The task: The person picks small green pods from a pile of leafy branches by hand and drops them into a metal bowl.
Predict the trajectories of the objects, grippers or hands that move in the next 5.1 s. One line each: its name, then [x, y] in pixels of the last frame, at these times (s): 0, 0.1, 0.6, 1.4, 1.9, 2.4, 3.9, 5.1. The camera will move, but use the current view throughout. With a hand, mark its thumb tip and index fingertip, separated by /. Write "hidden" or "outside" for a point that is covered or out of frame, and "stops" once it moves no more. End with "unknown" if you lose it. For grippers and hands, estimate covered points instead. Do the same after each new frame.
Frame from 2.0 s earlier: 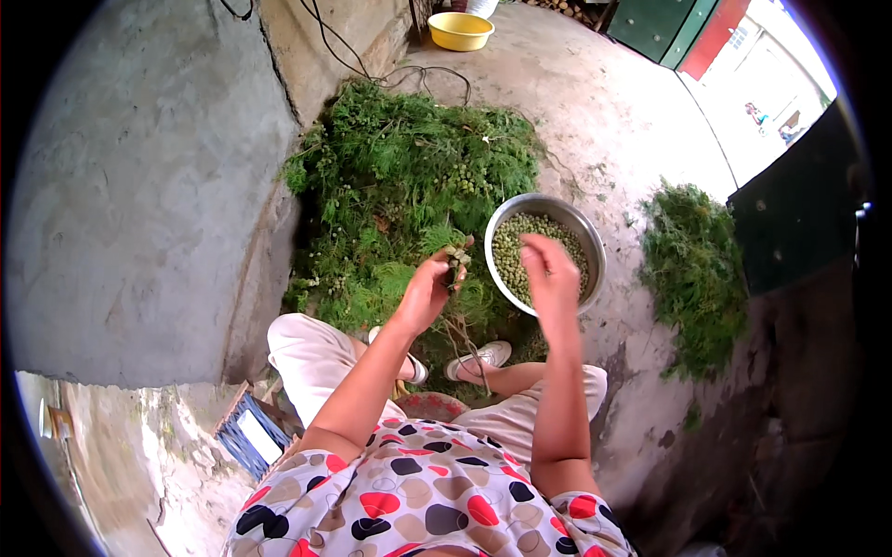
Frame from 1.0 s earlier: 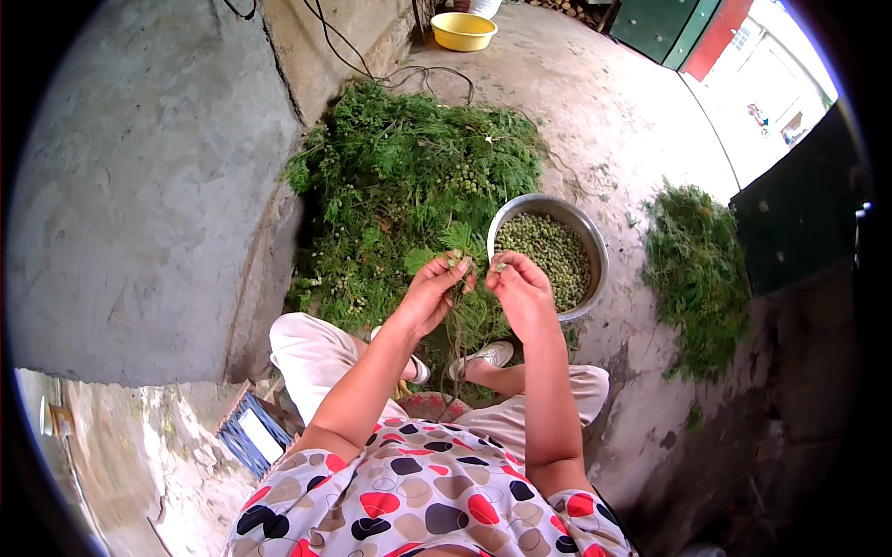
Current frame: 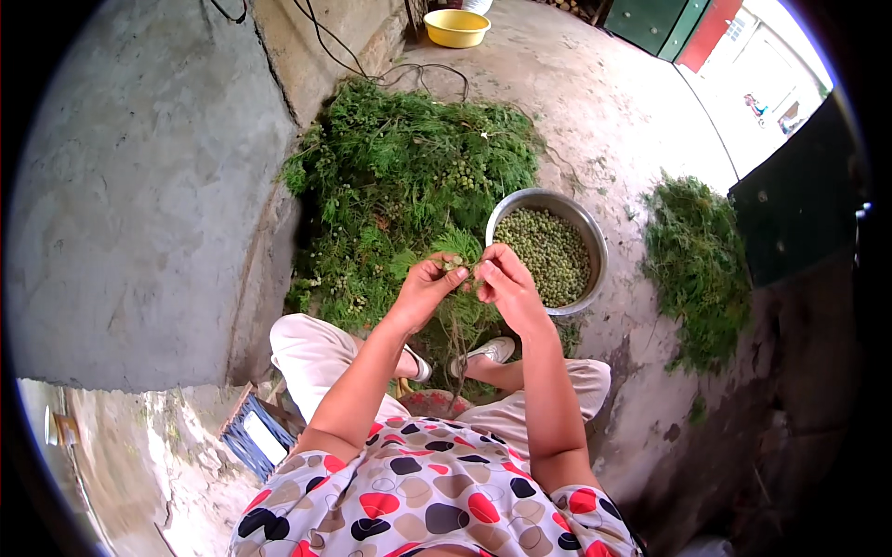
long leafy branch with green pods: [459, 284] [457, 284] [462, 286] [464, 288] [460, 288] [460, 288] [367, 279] hidden
left hand: [464, 271]/[467, 266] [463, 267]/[466, 261] [473, 280]/[470, 264] [476, 284]/[464, 230] [475, 280]/[455, 232] [467, 272]/[450, 229] [308, 216]/[313, 209] [236, 299]/[239, 285]
right hand: [489, 261]/[484, 262] [507, 255]/[501, 241] [480, 277]/[477, 263] [485, 280]/[485, 268] [481, 267]/[476, 271] [557, 242]/[570, 228] [416, 342]/[413, 339] [577, 283]/[574, 269]

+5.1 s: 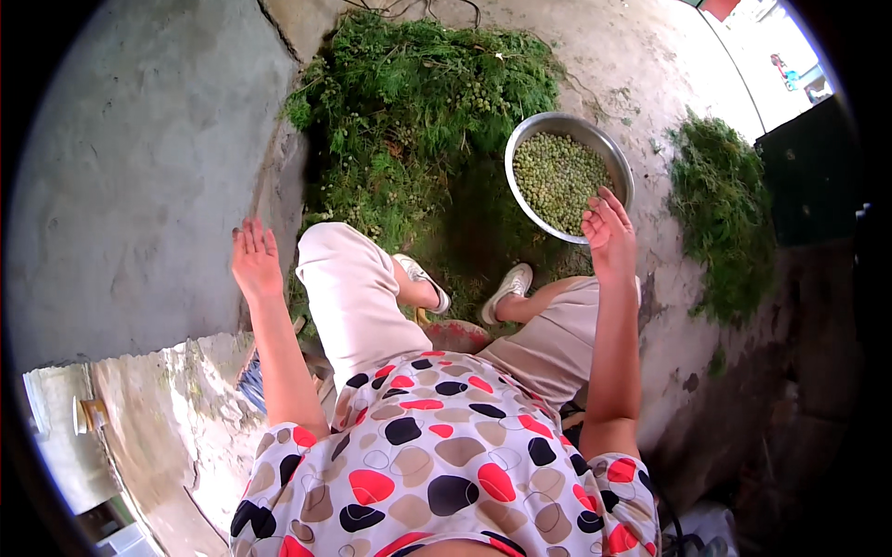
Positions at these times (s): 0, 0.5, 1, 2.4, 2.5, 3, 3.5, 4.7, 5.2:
small green sprig: hidden hidden hidden hidden hidden [522, 200] [488, 195] [477, 228] [472, 219]
left hand: [237, 238]/[241, 224] [271, 208]/[273, 189] [473, 121]/[474, 110] [468, 111]/[470, 108] [471, 108]/[472, 105] [492, 132]/[491, 127] [502, 213]/[510, 204] [478, 250]/[480, 245] [472, 235]/[477, 235]
right hand: [605, 204]/[601, 189] [580, 215]/[577, 206] [508, 285]/[508, 279] [503, 269]/[509, 270] [486, 265]/[490, 269] [567, 180]/[554, 177] [546, 187]/[542, 179] [603, 180]/[616, 163] [482, 236]/[486, 227]

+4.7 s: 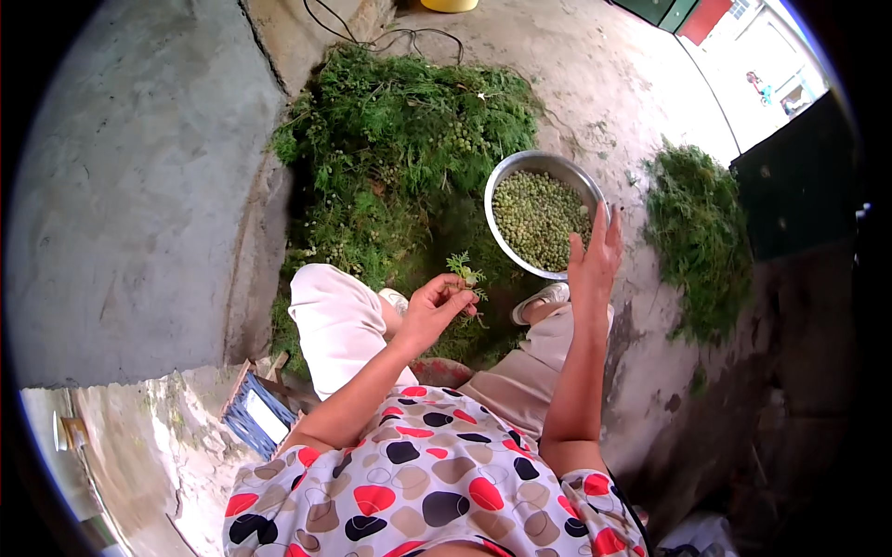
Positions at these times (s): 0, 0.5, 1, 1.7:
left hand: [465, 293]/[467, 289] [460, 280]/[465, 279] [451, 278]/[454, 280] [450, 274]/[452, 278]
right hand: [585, 227]/[597, 211] [469, 282]/[473, 272] [573, 250]/[582, 233] [526, 258]/[519, 245]

